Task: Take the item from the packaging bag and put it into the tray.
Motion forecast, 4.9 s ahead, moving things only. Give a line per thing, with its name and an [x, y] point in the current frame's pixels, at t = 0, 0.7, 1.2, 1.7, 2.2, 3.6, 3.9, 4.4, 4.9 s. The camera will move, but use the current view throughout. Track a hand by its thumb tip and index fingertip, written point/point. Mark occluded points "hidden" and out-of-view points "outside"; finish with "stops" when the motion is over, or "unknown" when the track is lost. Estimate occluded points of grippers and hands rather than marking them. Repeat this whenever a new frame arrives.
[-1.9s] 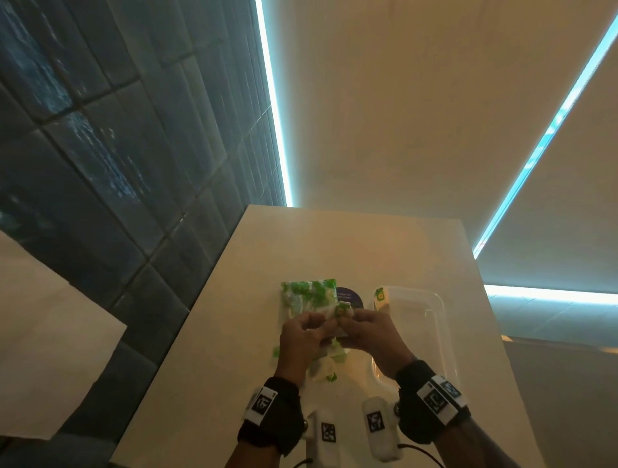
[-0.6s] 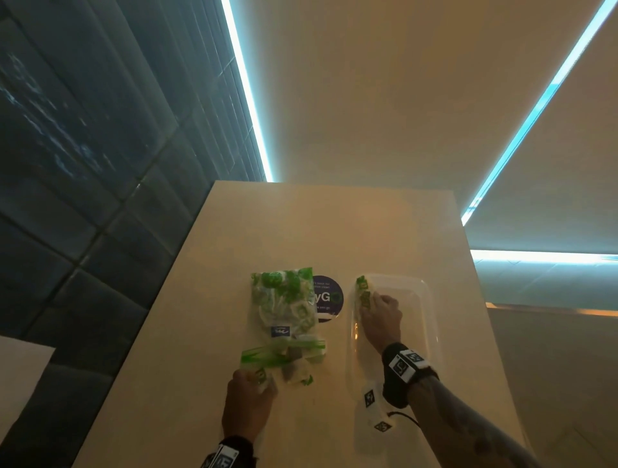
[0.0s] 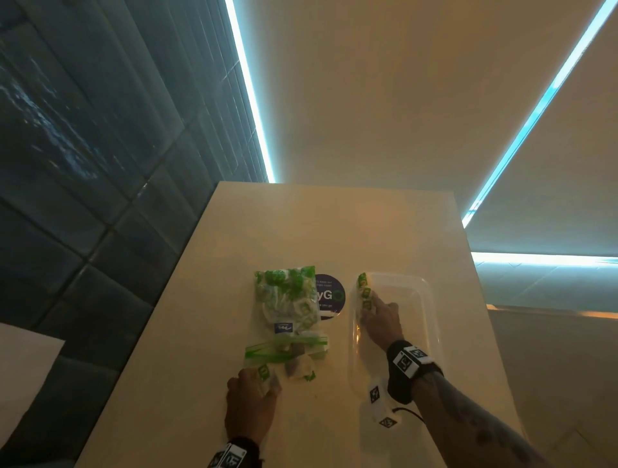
tea bag with green tag: [266, 375] [293, 357] [298, 348] [334, 348] [342, 365] [319, 347] [347, 343] [354, 348] [334, 348]
tea bag with green tag: [302, 370] [302, 370] [302, 370] [302, 370] [302, 370] [302, 370] [304, 373] [297, 364] [286, 358]
left hand: [279, 380]/[259, 377] [289, 372]/[289, 365] [292, 343]/[292, 345] [292, 374]/[301, 368] [291, 362]/[293, 368] [302, 346]/[304, 351] [302, 369]/[294, 366] [301, 372]/[304, 377] [295, 342]/[288, 326]
right hand: [365, 306]/[368, 291] [294, 360]/[294, 358] [302, 347]/[301, 344] [334, 340]/[334, 342] [341, 355]/[340, 352] [321, 336]/[320, 339] [347, 333]/[346, 333] [355, 338]/[353, 341] [331, 337]/[328, 337]

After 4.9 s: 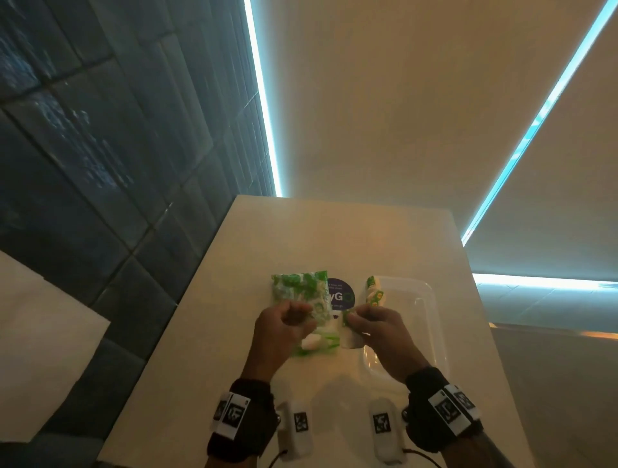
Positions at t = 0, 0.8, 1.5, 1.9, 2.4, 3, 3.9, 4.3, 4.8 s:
tea bag with green tag: [351, 329] [343, 333] [372, 302] [349, 338] [340, 321] [343, 317] [330, 321] [324, 321] [387, 310]
tea bag with green tag: [309, 338] [323, 338] [322, 331] [307, 300] [319, 317] [315, 314] [324, 319] [323, 319] [387, 311]
left hand: [317, 324]/[312, 309] [324, 331]/[339, 303] [321, 329]/[323, 328] [306, 296]/[304, 298] [322, 309]/[324, 304] [313, 303]/[315, 299] [318, 309]/[324, 306] [318, 312]/[317, 308] [323, 334]/[323, 325]
right hand: [349, 318]/[346, 321] [339, 317]/[335, 319] [376, 287]/[367, 287] [346, 323]/[341, 322] [342, 303]/[334, 303] [345, 304]/[339, 303] [331, 307]/[334, 302] [325, 322]/[324, 324] [386, 318]/[386, 317]

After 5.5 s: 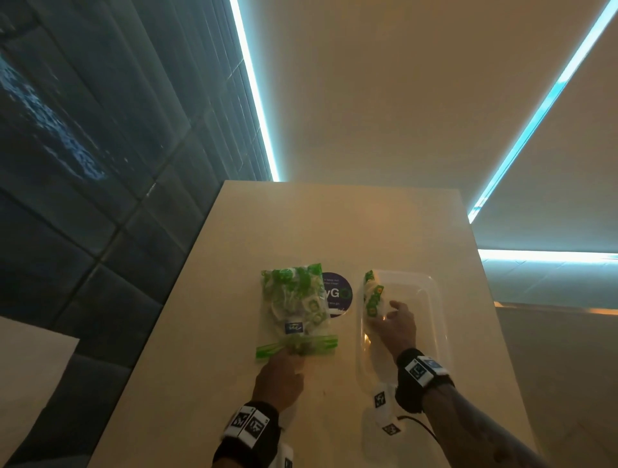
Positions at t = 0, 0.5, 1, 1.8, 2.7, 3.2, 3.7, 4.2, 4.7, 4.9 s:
clear and green zip bag: [295, 308] [295, 307] [290, 304] [293, 310] [284, 323] [278, 341] stops
tea bag with green tag: hidden hidden hidden hidden [305, 348] [306, 358] [308, 360] [320, 354] [317, 376] [305, 362]
tea bag with green tag: hidden hidden hidden hidden hidden hidden hidden [297, 380] [291, 358] [291, 366]
left hand: [301, 371]/[306, 358] [294, 368]/[302, 334] [299, 360]/[305, 352] [318, 346]/[317, 333] [308, 360]/[303, 349] [306, 364]/[304, 350] [311, 367]/[299, 361] [303, 385]/[308, 374] [290, 358]/[287, 351] [296, 358]/[294, 349]
right hand: [366, 320]/[389, 304] [380, 316]/[396, 292] [320, 333]/[310, 329] [323, 324]/[318, 322] [312, 345]/[312, 349] [311, 361]/[310, 360] [311, 356]/[310, 357] [321, 345]/[316, 346] [314, 365]/[313, 365] [307, 352]/[309, 352]

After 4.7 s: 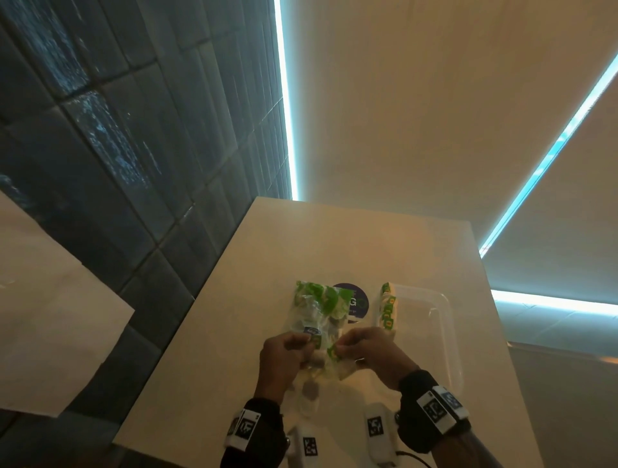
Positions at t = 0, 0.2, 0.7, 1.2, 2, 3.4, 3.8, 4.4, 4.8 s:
tea bag with green tag: [340, 361] [329, 349] [327, 342] [324, 349] [334, 356] [332, 347] [334, 346] [328, 338] [400, 328]
tea bag with green tag: [315, 347] [315, 353] [315, 355] [311, 348] [284, 389] [329, 346] [332, 345] [328, 338] [401, 328]
left hand: [314, 347]/[312, 340] [320, 347]/[319, 338] [323, 336]/[320, 331] [323, 344]/[320, 342] [290, 386]/[278, 392] [332, 338]/[326, 328] [331, 336]/[328, 331] [326, 333]/[324, 328] [303, 373]/[302, 372]
right hand: [338, 351]/[337, 350] [332, 339]/[333, 339] [331, 330]/[333, 331] [326, 335]/[325, 339] [336, 341]/[334, 343] [335, 330]/[335, 332] [337, 330]/[338, 329] [336, 340]/[334, 343] [403, 335]/[404, 333]

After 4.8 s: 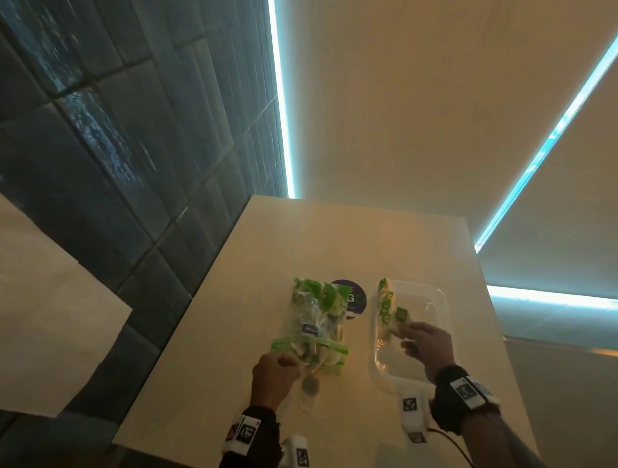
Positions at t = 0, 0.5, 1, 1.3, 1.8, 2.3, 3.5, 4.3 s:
tea bag with green tag: [399, 322] [385, 330] [386, 330] [382, 333] stops
tea bag with green tag: [399, 322] [385, 327] [393, 324] [383, 329] [381, 328] stops
tea bag with green tag: [310, 387] [310, 387] [310, 387] [310, 387] [310, 387] [308, 388] [322, 351] [359, 348]
left hand: [303, 369]/[301, 368] [316, 391]/[296, 387] [313, 390]/[301, 390] [314, 385]/[302, 391] [313, 383]/[302, 391] [302, 382]/[302, 387] [323, 347]/[317, 334] [319, 377]/[321, 362]
right hand: [402, 329]/[402, 327] [383, 339]/[386, 334] [387, 331]/[406, 328] [384, 333]/[389, 332] [382, 335]/[389, 335] [397, 324]/[400, 315] [333, 335]/[332, 341] [362, 333]/[362, 339]

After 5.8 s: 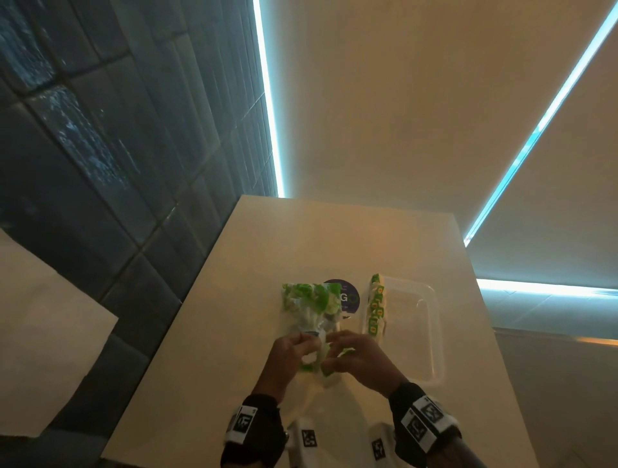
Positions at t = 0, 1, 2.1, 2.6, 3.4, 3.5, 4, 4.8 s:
tea bag with green tag: [331, 361] [331, 351] [359, 336] [352, 356] [341, 348] [345, 344] [343, 344] [333, 341]
tea bag with green tag: [318, 345] [329, 349] [359, 336] [352, 356] [340, 348] [345, 344] [343, 344] [333, 341]
tea bag with green tag: hidden hidden [319, 362] [326, 357] [323, 359] [319, 361] [322, 339] [329, 338]
left hand: [320, 343]/[322, 347] [326, 337]/[321, 329] [325, 376]/[320, 362] [324, 368]/[327, 370] [328, 366]/[321, 366] [324, 366]/[316, 368] [321, 337]/[323, 333] [329, 333]/[333, 333]
right hand: [324, 364]/[327, 363] [333, 334]/[336, 339] [361, 327]/[358, 330] [352, 348]/[352, 353] [340, 341]/[340, 344] [345, 336]/[344, 341] [344, 334]/[342, 333] [336, 334]/[340, 324]

